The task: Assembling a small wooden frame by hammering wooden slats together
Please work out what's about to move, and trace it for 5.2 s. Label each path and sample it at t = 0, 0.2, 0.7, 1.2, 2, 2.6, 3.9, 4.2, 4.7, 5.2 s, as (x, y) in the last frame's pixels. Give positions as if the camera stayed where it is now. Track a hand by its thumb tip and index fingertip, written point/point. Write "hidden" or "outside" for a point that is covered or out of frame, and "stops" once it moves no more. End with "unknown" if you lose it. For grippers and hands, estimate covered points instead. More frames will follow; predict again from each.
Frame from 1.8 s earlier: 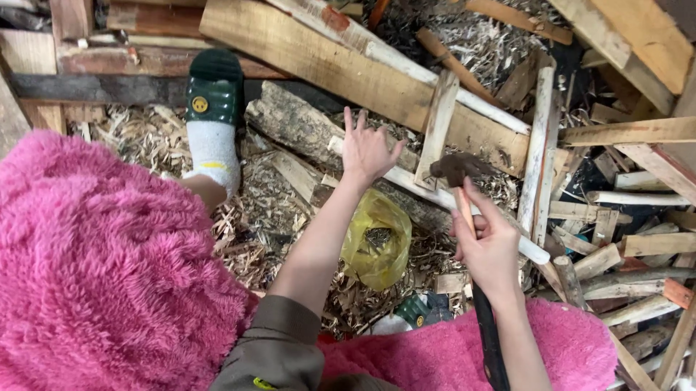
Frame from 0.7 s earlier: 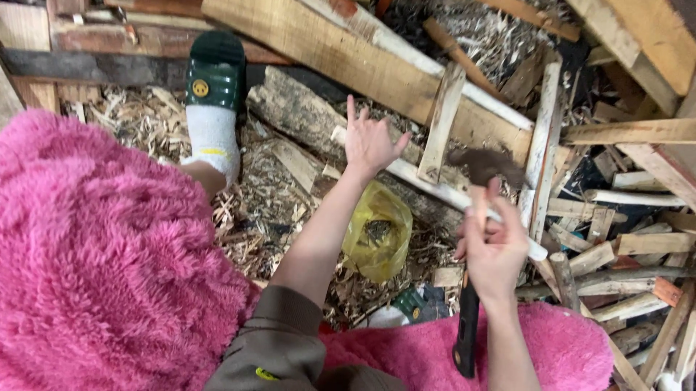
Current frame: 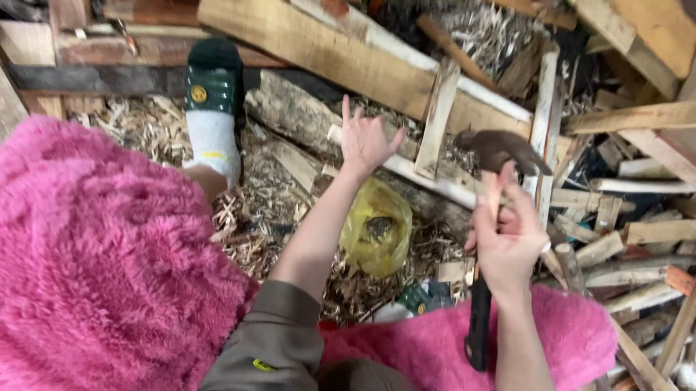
claw hammer with black and orange handle: (486, 234) (473, 246) (465, 252) (481, 245) (451, 259) (438, 255) (465, 249) (492, 247) (495, 236) (475, 239)
left hand: (404, 132)/(384, 128) (402, 135)/(383, 130) (397, 135)/(380, 130) (397, 137)/(379, 133) (393, 136)/(377, 132) (391, 137)/(375, 132) (394, 134)/(379, 131) (393, 134)/(377, 131) (389, 130)/(376, 145) (390, 132)/(378, 128)
right hand: (484, 198)/(508, 163) (458, 198)/(470, 169) (471, 208)/(495, 176) (487, 209)/(520, 181) (460, 212)/(469, 195) (433, 225)/(444, 200) (468, 211)/(490, 183) (480, 195)/(490, 161) (478, 187)/(489, 149) (463, 190)/(473, 158)

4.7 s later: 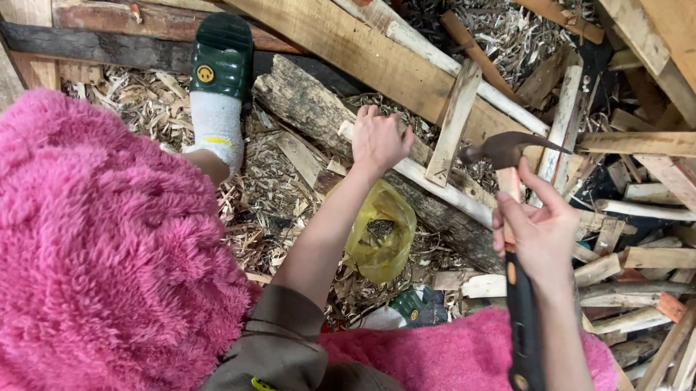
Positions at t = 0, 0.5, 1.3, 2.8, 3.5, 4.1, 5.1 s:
claw hammer with black and orange handle: (513, 250) (491, 250) (493, 261) (487, 261) (470, 261) (452, 267) (468, 269)
left hand: (408, 125)/(392, 140) (408, 128)/(396, 122) (406, 129)/(396, 121) (404, 131)/(395, 123) (406, 127)/(396, 122) (400, 129)/(390, 122) (399, 125)/(389, 120)
right hand: (501, 197)/(516, 157) (484, 198)/(498, 165) (484, 209)/(493, 181) (484, 220)/(497, 196) (467, 226)/(472, 214) (458, 234)/(488, 210) (480, 234)/(517, 214)

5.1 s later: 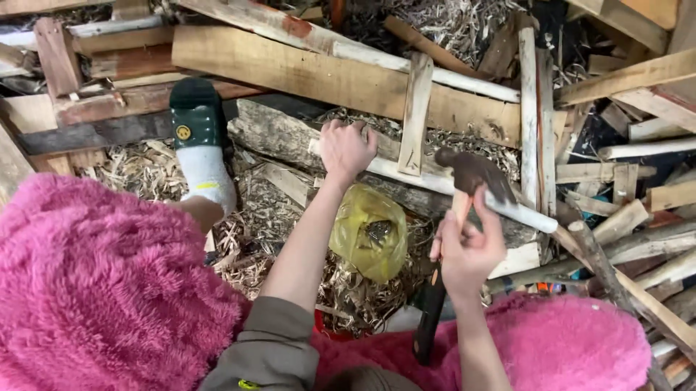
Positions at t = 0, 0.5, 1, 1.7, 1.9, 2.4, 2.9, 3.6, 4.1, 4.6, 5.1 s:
claw hammer with black and orange handle: (447, 244) (440, 251) (448, 255) (479, 235) (469, 236) (452, 232) (455, 235) (451, 233) (451, 226) (438, 228) (434, 231)
left hand: (371, 133)/(363, 130) (374, 131)/(381, 124) (415, 162)/(411, 153) (414, 166)/(405, 164) (415, 165)/(406, 164) (416, 166)/(409, 161) (418, 169)/(408, 166) (359, 111)/(332, 111) (357, 117)/(334, 109) stops
right hand: (450, 209)/(477, 182) (436, 207)/(448, 181) (449, 207)/(459, 182) (462, 192)/(468, 162) (450, 190)/(459, 164) (441, 196)/(447, 169) (437, 194)/(445, 165) (436, 198)/(445, 170) (442, 190)/(451, 157) (428, 193)/(433, 177) (436, 202)/(450, 177)

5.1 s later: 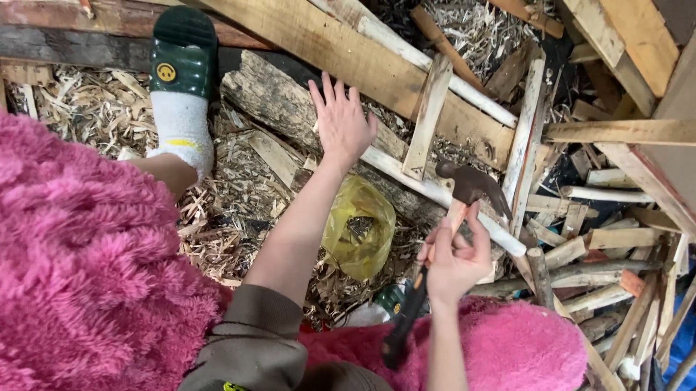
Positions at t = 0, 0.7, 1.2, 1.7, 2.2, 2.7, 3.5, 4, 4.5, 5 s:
claw hammer with black and orange handle: (435, 252) (442, 254) (436, 254) (428, 250) (418, 247) (442, 250) (448, 244) (445, 249) (444, 260) (447, 257)
left hand: (369, 112)/(348, 94) (366, 114)/(348, 92) (368, 112)/(348, 95) (365, 116)/(352, 96) (361, 113)/(350, 93) (363, 110)/(353, 90) (415, 165)/(415, 150) (412, 178)/(408, 170) stops
right hand: (443, 223)/(465, 202) (455, 217)/(470, 200) (449, 221)/(476, 196) (442, 219)/(470, 195) (426, 222)/(449, 207) (463, 213)/(492, 192) (450, 197)/(462, 177) (449, 201)/(461, 181) (443, 214)/(458, 187) (443, 214)/(451, 189)

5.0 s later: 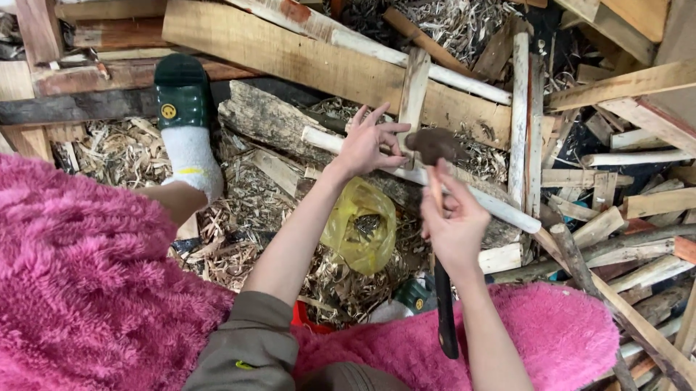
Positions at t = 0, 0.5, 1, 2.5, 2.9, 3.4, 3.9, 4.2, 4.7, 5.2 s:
claw hammer with black and orange handle: (439, 230) (438, 232) (438, 226) (448, 224) (460, 216) (451, 216) (446, 225) (449, 215) (476, 212) (543, 247)
left hand: (405, 164)/(401, 159) (404, 164)/(400, 159) (405, 163)/(398, 155) (409, 159)/(397, 155) (410, 159)/(399, 157) (399, 152)/(402, 132) (360, 91)/(323, 93) (352, 106)/(327, 100) (346, 104)/(339, 87) (401, 128)/(407, 120)
right hand: (429, 190)/(434, 165) (427, 187)/(434, 159) (428, 187)/(437, 162) (429, 179)/(435, 147) (441, 167)/(447, 137) (435, 168)/(438, 143) (427, 186)/(429, 159) (435, 173)/(441, 155) (471, 164)/(486, 133) (554, 178)/(539, 170)

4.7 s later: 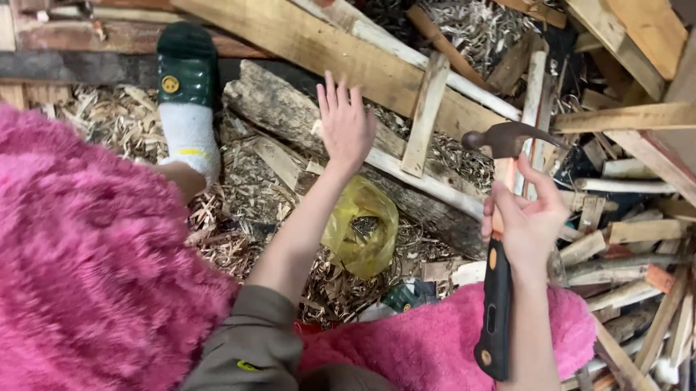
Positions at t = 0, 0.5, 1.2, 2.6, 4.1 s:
claw hammer with black and orange handle: (498, 237) (561, 279) (621, 288) (621, 294) (611, 287)
left hand: (365, 107)/(361, 88) (422, 138)/(429, 131) (401, 141)/(398, 147) (322, 225)/(340, 218) (421, 171)/(416, 170)
right hand: (498, 186)/(516, 156) (580, 209)/(564, 199) (674, 234)/(645, 214) (671, 238)/(673, 251) (660, 232)/(663, 249)

